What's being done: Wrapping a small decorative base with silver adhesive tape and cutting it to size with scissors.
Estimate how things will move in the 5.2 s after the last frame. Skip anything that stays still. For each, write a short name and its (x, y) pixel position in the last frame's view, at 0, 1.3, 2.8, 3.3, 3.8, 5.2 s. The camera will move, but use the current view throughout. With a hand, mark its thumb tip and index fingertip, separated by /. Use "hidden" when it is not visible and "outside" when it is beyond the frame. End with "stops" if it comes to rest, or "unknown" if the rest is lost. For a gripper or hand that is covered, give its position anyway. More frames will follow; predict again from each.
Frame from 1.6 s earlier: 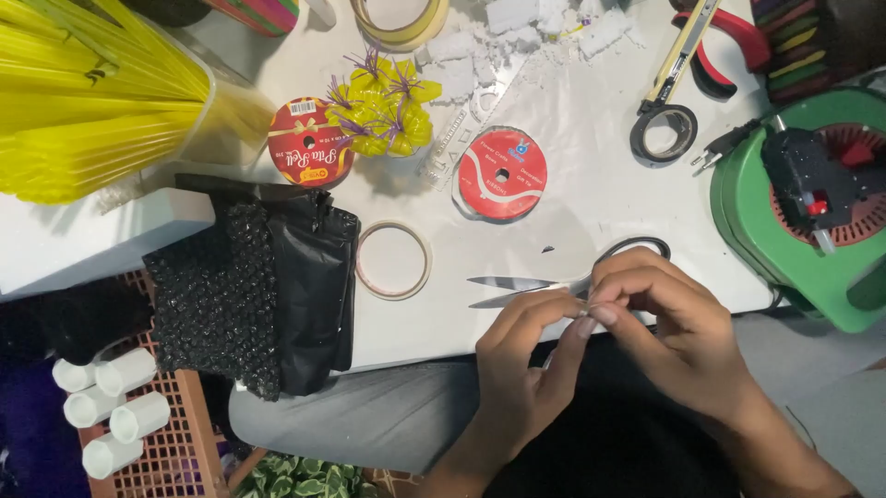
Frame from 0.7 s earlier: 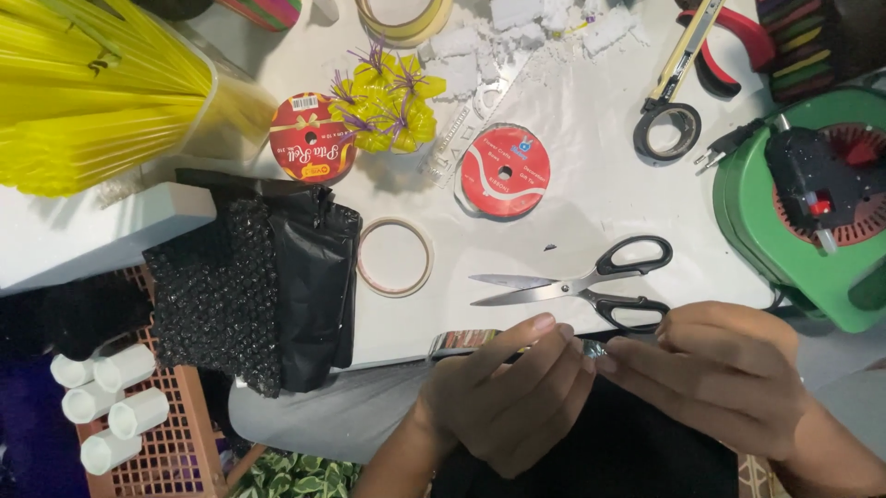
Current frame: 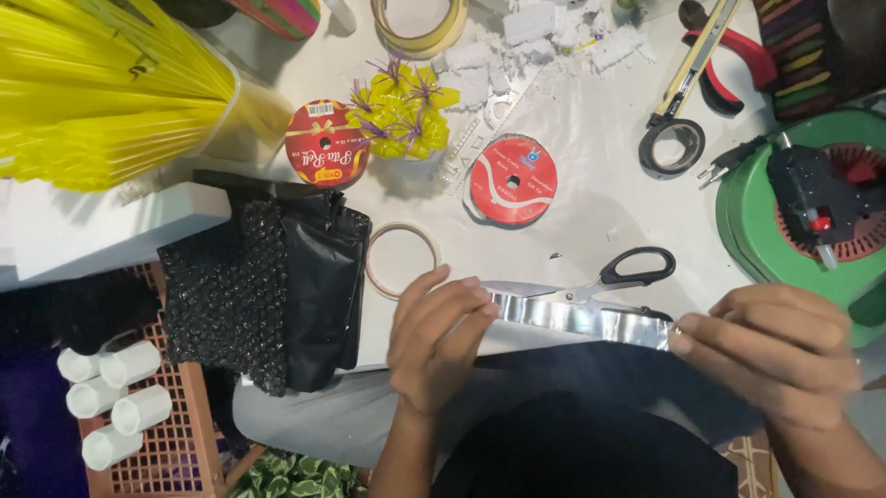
silver adhesive ribbon strip: (579, 320) (477, 306) (464, 305) (445, 321) (480, 315) (525, 286)
left hand: (486, 304)/(493, 311) (547, 207)/(547, 210) (510, 209)/(506, 217) (504, 223)/(503, 226) (512, 229)/(509, 226) (504, 235)/(510, 230)
right hand: (684, 332)/(683, 330) (572, 198)/(565, 197) unknown

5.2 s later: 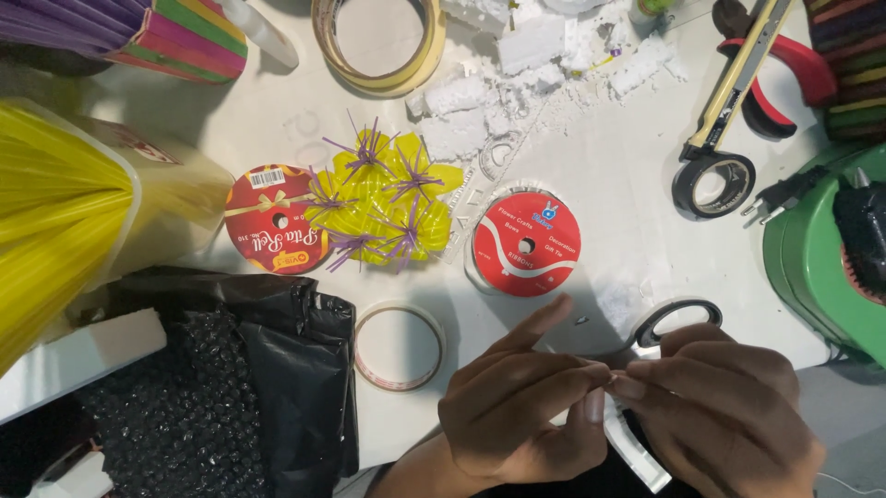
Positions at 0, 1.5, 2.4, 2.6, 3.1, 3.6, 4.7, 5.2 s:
silver adhesive ribbon strip: (626, 443) (630, 435) (633, 431) (632, 429) (637, 439) (590, 354) (578, 343) (615, 320)
left hand: (595, 385)/(599, 373) (586, 374)/(597, 367) (585, 371)/(597, 362) (595, 369)/(603, 362) (597, 368)/(608, 358) (581, 348)/(578, 368) (553, 320)/(553, 324) (512, 303)/(510, 321)
right hand: (621, 390)/(618, 380) (613, 390)/(625, 381) (619, 386)/(625, 368) (615, 373)/(615, 370) (617, 365)/(635, 377) (598, 343)/(602, 349) (661, 347)/(649, 353) (802, 325)/(767, 319)

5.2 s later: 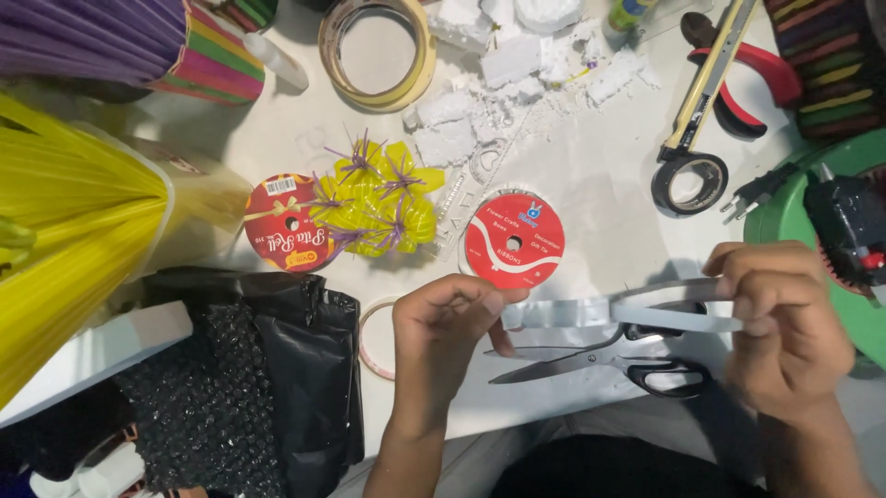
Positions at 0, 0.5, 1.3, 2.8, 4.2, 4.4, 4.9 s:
silver adhesive ribbon strip: (595, 311) (596, 314) (440, 306) (666, 470) outside outside (538, 481)
white tape backing strip: (678, 321) (785, 303) (696, 192) (751, 129) stops
small white pot with yellow and purple flowers: (378, 202) (378, 202) (378, 202) (378, 202) (378, 202) (378, 203) (416, 269)
left hand: (499, 297)/(499, 314) (441, 309)/(454, 325) (304, 361)/(324, 373) (544, 385)/(543, 394) (444, 257)/(333, 216) (443, 230)/(354, 202) (479, 303)/(466, 256)
right hand: (766, 312)/(740, 310) outside/(876, 273) outside/(873, 184) (557, 360)/(552, 363) outside (689, 484)/(689, 473) (601, 415)/(603, 404)

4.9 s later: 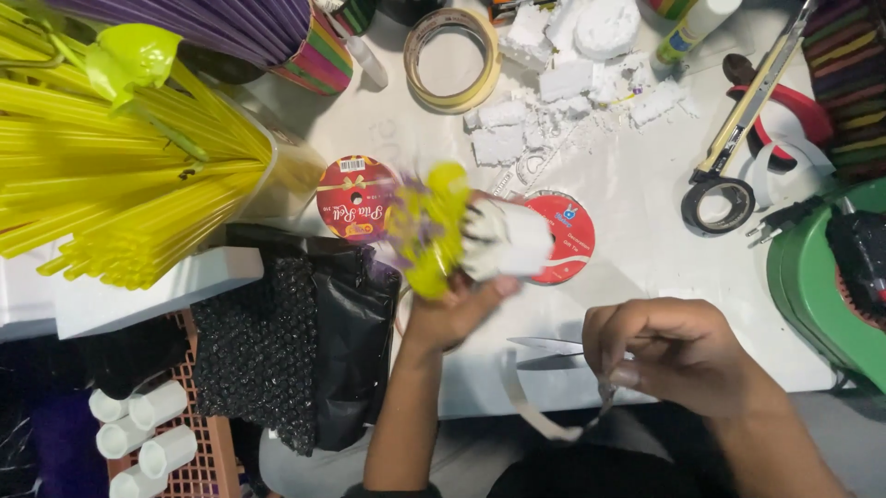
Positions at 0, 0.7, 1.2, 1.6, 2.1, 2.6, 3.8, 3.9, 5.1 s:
silver adhesive ribbon strip: (551, 429) (544, 374) (557, 353) (558, 351) (562, 341) (560, 341) (554, 347) (555, 347) (531, 349)
small white pot with yellow and purple flowers: (468, 235) (489, 304) (487, 309) (488, 309) (495, 309) (490, 309) (491, 304) (493, 304) (494, 276)
left hand: (514, 283)/(507, 241) (560, 316)/(564, 237) (526, 296)/(575, 241) (522, 307)/(577, 243) (540, 288)/(577, 244) (524, 302)/(573, 242) (543, 290)/(576, 236) (563, 299)/(577, 237) (574, 308)/(594, 254)
right hand: (615, 378)/(618, 370) (596, 330)/(595, 321) (595, 317)/(599, 312) (598, 314)/(599, 312) (594, 313)/(595, 309) (588, 312)/(593, 308) (581, 307)/(589, 301) (580, 306)/(588, 299) (579, 353)/(570, 292)

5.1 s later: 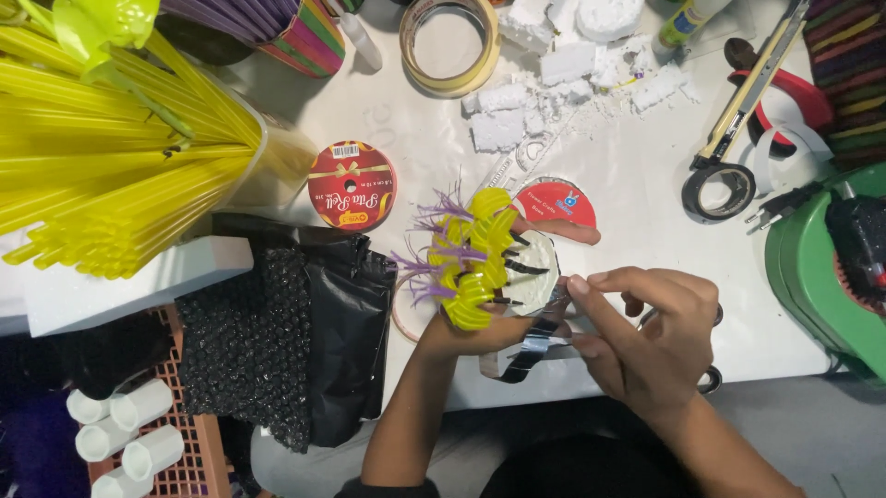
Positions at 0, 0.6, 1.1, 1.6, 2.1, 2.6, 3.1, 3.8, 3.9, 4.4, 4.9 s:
silver adhesive ribbon strip: (534, 340) (542, 334) (546, 285) (536, 279) (546, 284) (562, 302) (551, 302) (544, 306) stops
small white pot with yellow and purple flowers: (498, 266) (501, 258) (485, 247) (479, 252) (483, 236) (497, 253) (495, 269) (493, 276) stops
left hand: (578, 298)/(597, 243) (522, 250)/(563, 251) (557, 260)/(528, 190) (552, 251)/(505, 190) (548, 261)/(522, 182) (556, 282)/(520, 211) (556, 306)/(509, 208) (537, 293)/(509, 228) (544, 297)/(509, 229) (545, 304)/(507, 226) (508, 295)/(507, 230)
right hand: (586, 343)/(575, 282) (603, 350)/(602, 274) (539, 311)/(584, 275) (545, 311)/(557, 277) (573, 306)/(562, 320) (585, 328)/(574, 350) (579, 342)/(568, 353) (564, 341)/(562, 351) (564, 341)/(562, 351) (564, 336)/(559, 348) (571, 342)/(565, 310)

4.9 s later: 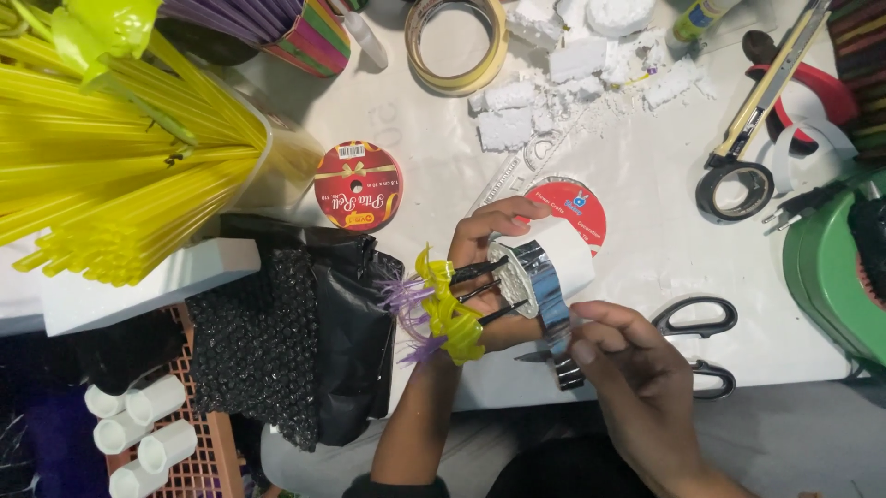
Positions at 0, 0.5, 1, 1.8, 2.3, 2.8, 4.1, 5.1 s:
silver adhesive ribbon strip: (551, 304) (549, 300) (560, 314) (567, 311) (560, 309) (542, 279) (547, 270) (555, 290)
small white pot with yellow and purple flowers: (501, 284) (498, 288) (501, 300) (510, 308) (506, 296) (495, 281) (488, 268) (499, 280)
left hand: (517, 300)/(516, 233) (524, 327)/(520, 239) (514, 323)/(541, 251) (548, 326)/(550, 257) (532, 317)/(540, 249) (544, 294)/(519, 229) (558, 281)/(507, 205) (537, 302)/(531, 218)
right hand: (581, 346)/(575, 313) (628, 352)/(621, 293) (590, 389)/(552, 267) (592, 399)/(579, 263) (598, 412)/(569, 283) (559, 418)/(539, 287) (578, 314)/(564, 322) (592, 341)/(578, 356)

